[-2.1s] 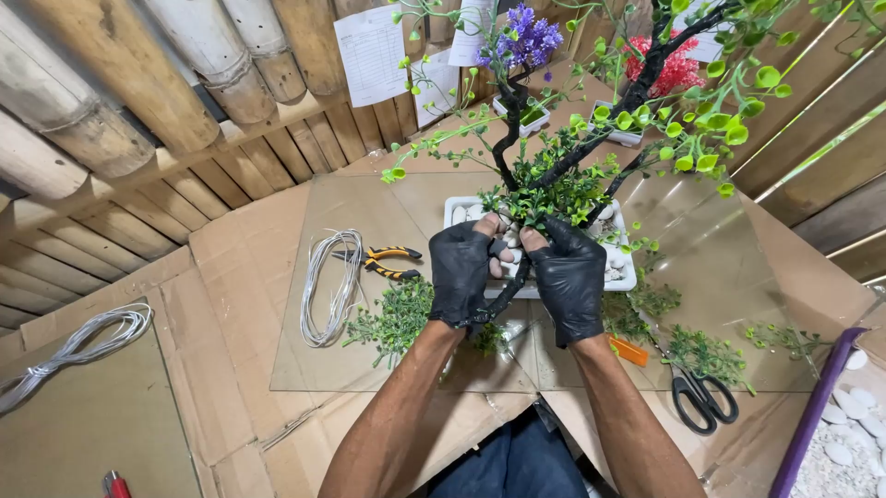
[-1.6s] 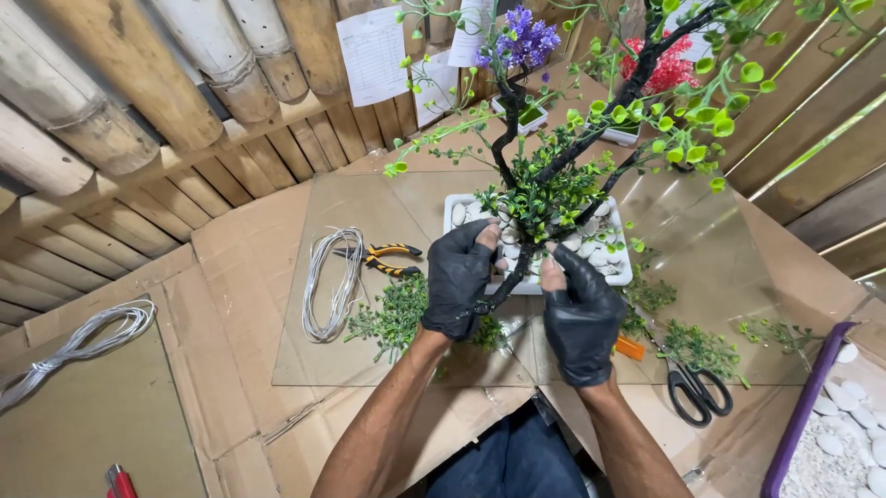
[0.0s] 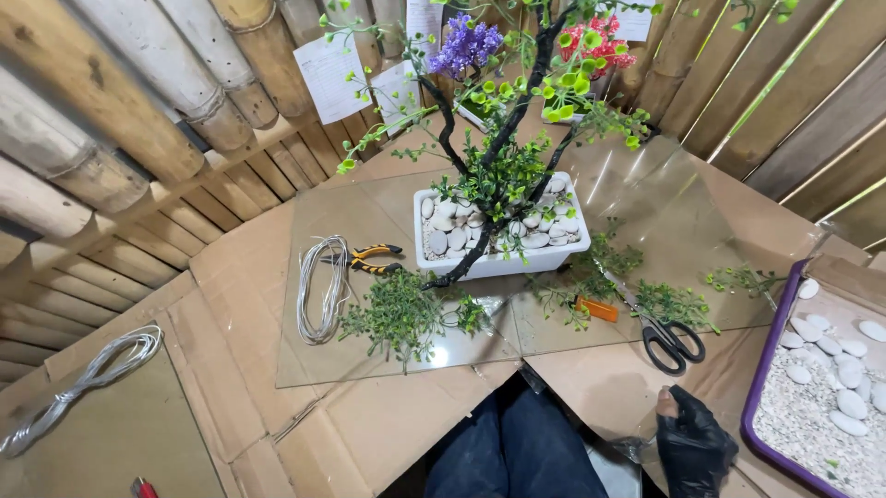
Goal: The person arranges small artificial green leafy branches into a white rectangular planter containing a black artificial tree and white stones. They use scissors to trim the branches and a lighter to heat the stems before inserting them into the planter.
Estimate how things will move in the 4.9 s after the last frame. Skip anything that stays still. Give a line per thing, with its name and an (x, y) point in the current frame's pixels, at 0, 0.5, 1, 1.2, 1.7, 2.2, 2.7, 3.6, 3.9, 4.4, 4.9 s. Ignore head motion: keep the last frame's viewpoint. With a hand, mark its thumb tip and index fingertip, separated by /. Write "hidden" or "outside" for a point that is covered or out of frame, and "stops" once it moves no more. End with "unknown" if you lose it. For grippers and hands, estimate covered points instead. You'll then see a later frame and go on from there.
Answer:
small bright green leafy sprig: hidden hidden hidden hidden hidden (545, 219) (556, 218) (557, 221) (564, 211) (563, 210) (555, 216)
right hand: (668, 394)/(678, 390) (664, 394)/(670, 387) (662, 393)/(665, 386) (661, 388)/(664, 383) (526, 273)/(545, 244) (537, 237)/(544, 234) (545, 234)/(556, 225) (530, 235)/(537, 220) (518, 218)/(538, 220) (522, 222)/(536, 218) (609, 258)/(622, 249)

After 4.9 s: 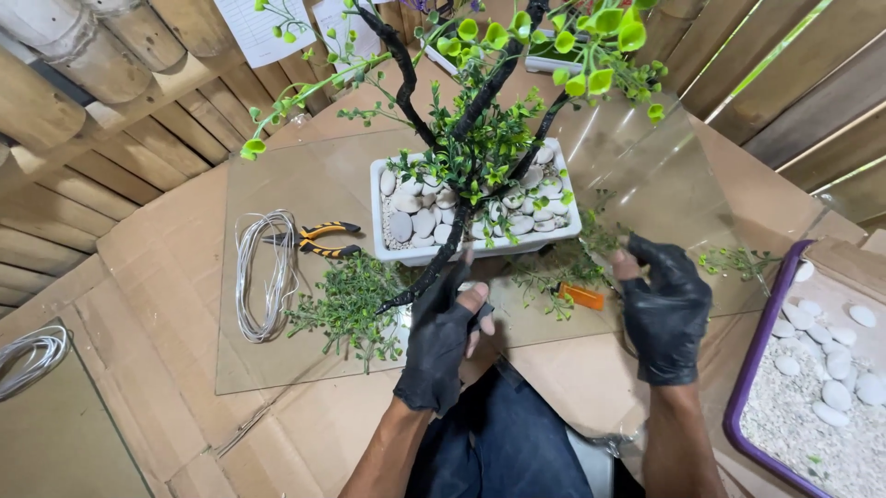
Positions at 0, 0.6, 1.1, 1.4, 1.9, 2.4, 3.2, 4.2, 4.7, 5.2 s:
bushy green leafy sprig: hidden hidden hidden hidden hidden hidden (610, 301) (592, 221) (530, 170) (510, 170)
left hand: (484, 277)/(476, 256) (467, 369)/(466, 340) (456, 374)/(458, 353) (454, 376)/(457, 356) (464, 374)/(471, 359) (559, 309)/(548, 284) (555, 314)/(570, 309) (510, 268)/(527, 269) (463, 268)/(475, 256) (449, 269)/(437, 236)
right hand: (607, 252)/(623, 241) (657, 314)/(664, 299) (595, 287)/(599, 265) (613, 277)/(605, 269) (633, 267)/(633, 263) (628, 289)/(637, 287) (570, 333)/(585, 280) (550, 240)/(562, 254) (513, 194)/(536, 216) (514, 200)/(530, 220)

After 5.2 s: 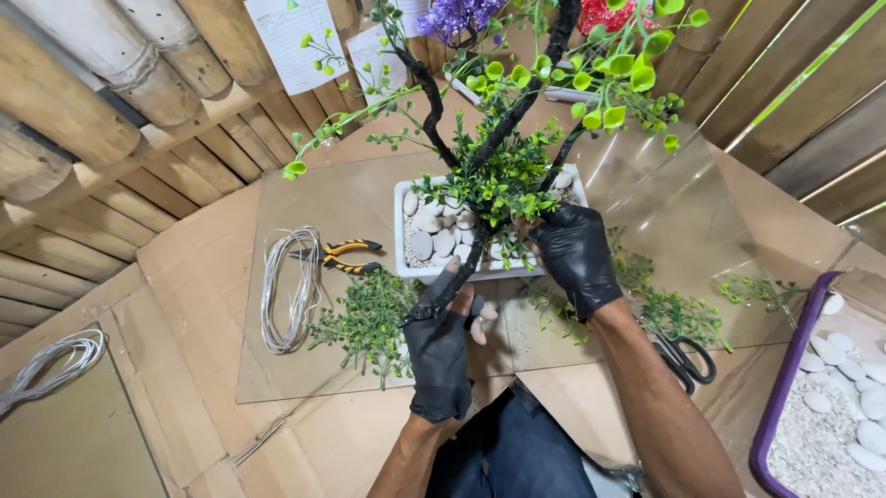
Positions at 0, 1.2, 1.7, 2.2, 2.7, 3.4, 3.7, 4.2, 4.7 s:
bushy green leafy sprig: (529, 202) (517, 191) (509, 193) (504, 192) (505, 188) (498, 197) stops
left hand: (467, 294)/(457, 262) (481, 278)/(472, 247) (481, 278)/(473, 247) (484, 281)/(474, 248) (483, 280)/(476, 247) (487, 297)/(492, 288) (521, 308)/(497, 263) (509, 349)/(499, 316) (506, 380)/(510, 362)
right hand: (532, 229)/(548, 249) (517, 209)/(524, 211) (514, 213)/(522, 213) (513, 218)/(519, 217) (509, 220)/(514, 220) (588, 283)/(600, 272) (589, 345)/(589, 336) (642, 350)/(651, 335) (601, 338)/(606, 322)

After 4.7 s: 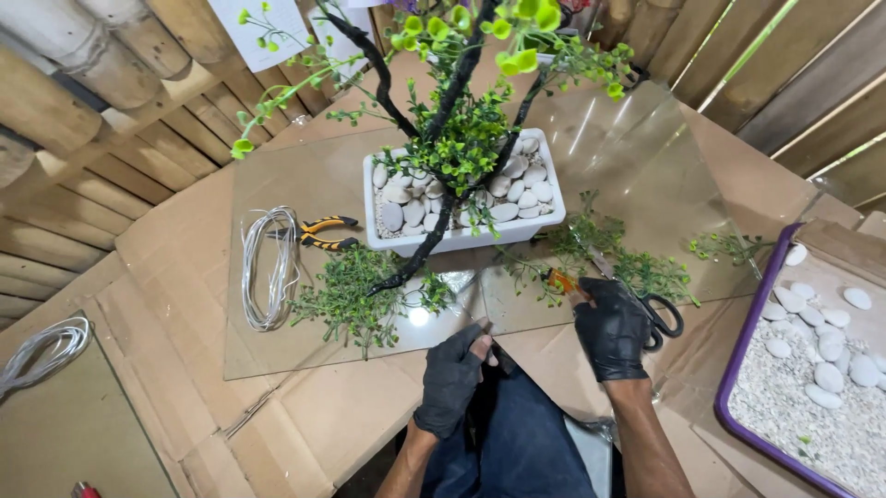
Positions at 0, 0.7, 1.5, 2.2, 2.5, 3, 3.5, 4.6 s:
dull green small-leaved branch: (588, 239) (596, 252) (581, 273) (560, 274) (560, 270) (597, 276) (535, 280) (525, 273)
thin green sprig with lime tips: hidden hidden hidden hidden hidden hidden (524, 313) (421, 347)
left hand: (485, 338)/(489, 322) (481, 347)/(487, 333) (491, 346)/(491, 321) (556, 289)/(526, 247) (527, 283)/(528, 265) (518, 293)/(503, 257) (512, 343)/(516, 324) (460, 346)/(461, 342)
right hand: (577, 295)/(582, 280) (620, 288)/(624, 281) (623, 300)/(628, 296) (578, 305)/(574, 306) (595, 303)/(595, 321) (611, 304)/(615, 315) (533, 335)/(531, 345) (467, 341)/(463, 334)

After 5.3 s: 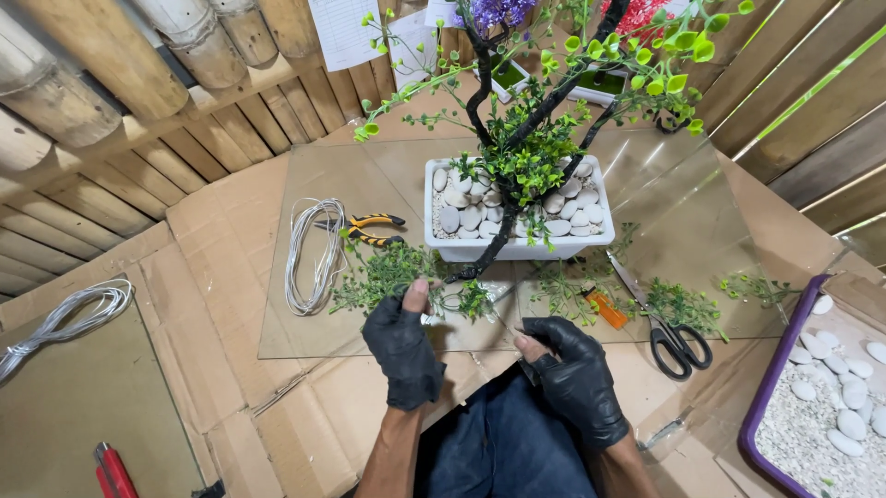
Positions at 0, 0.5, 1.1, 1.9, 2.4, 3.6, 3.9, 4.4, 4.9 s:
thin green sprig with lime tips: (385, 266) (475, 161) (488, 156) (490, 156) (492, 155) (505, 155) (499, 160) (487, 165) (507, 158)
left hand: (421, 282)/(432, 307) (488, 185)/(490, 184) (500, 176)/(502, 176) (507, 197)/(508, 169) (504, 186)/(502, 194) (506, 175)/(508, 199) (504, 186)/(504, 197) (499, 201)/(489, 180) (521, 198)/(519, 171)
right hand: (519, 339)/(520, 328) (558, 334)/(556, 329) (567, 339)/(566, 331) (571, 347)/(568, 340) (572, 348)/(571, 340) (592, 341)/(593, 334) (560, 261)/(578, 234) (521, 221)/(541, 196) (520, 219)/(534, 187)

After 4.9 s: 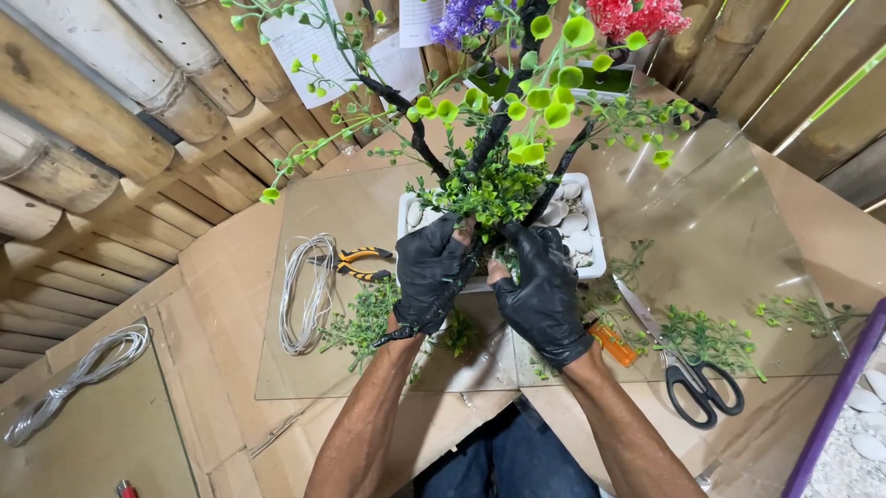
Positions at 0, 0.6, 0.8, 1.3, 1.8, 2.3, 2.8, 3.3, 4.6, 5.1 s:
left hand: (482, 240)/(475, 212) (474, 242)/(464, 219) (471, 253)/(458, 225) (429, 274)/(426, 260) (465, 400)/(471, 385) (456, 399)/(460, 387) (466, 403)/(463, 391) (462, 410)/(464, 394) (531, 345)/(526, 325) (537, 346)/(533, 332)
right hand: (486, 260)/(500, 224) (487, 264)/(498, 228) (495, 270)/(504, 237) (566, 312)/(579, 291) (606, 369)/(610, 354) (619, 386)/(633, 382) (572, 379)/(588, 367) (587, 371)/(589, 361) (562, 364)/(555, 357) (540, 354)/(536, 344)

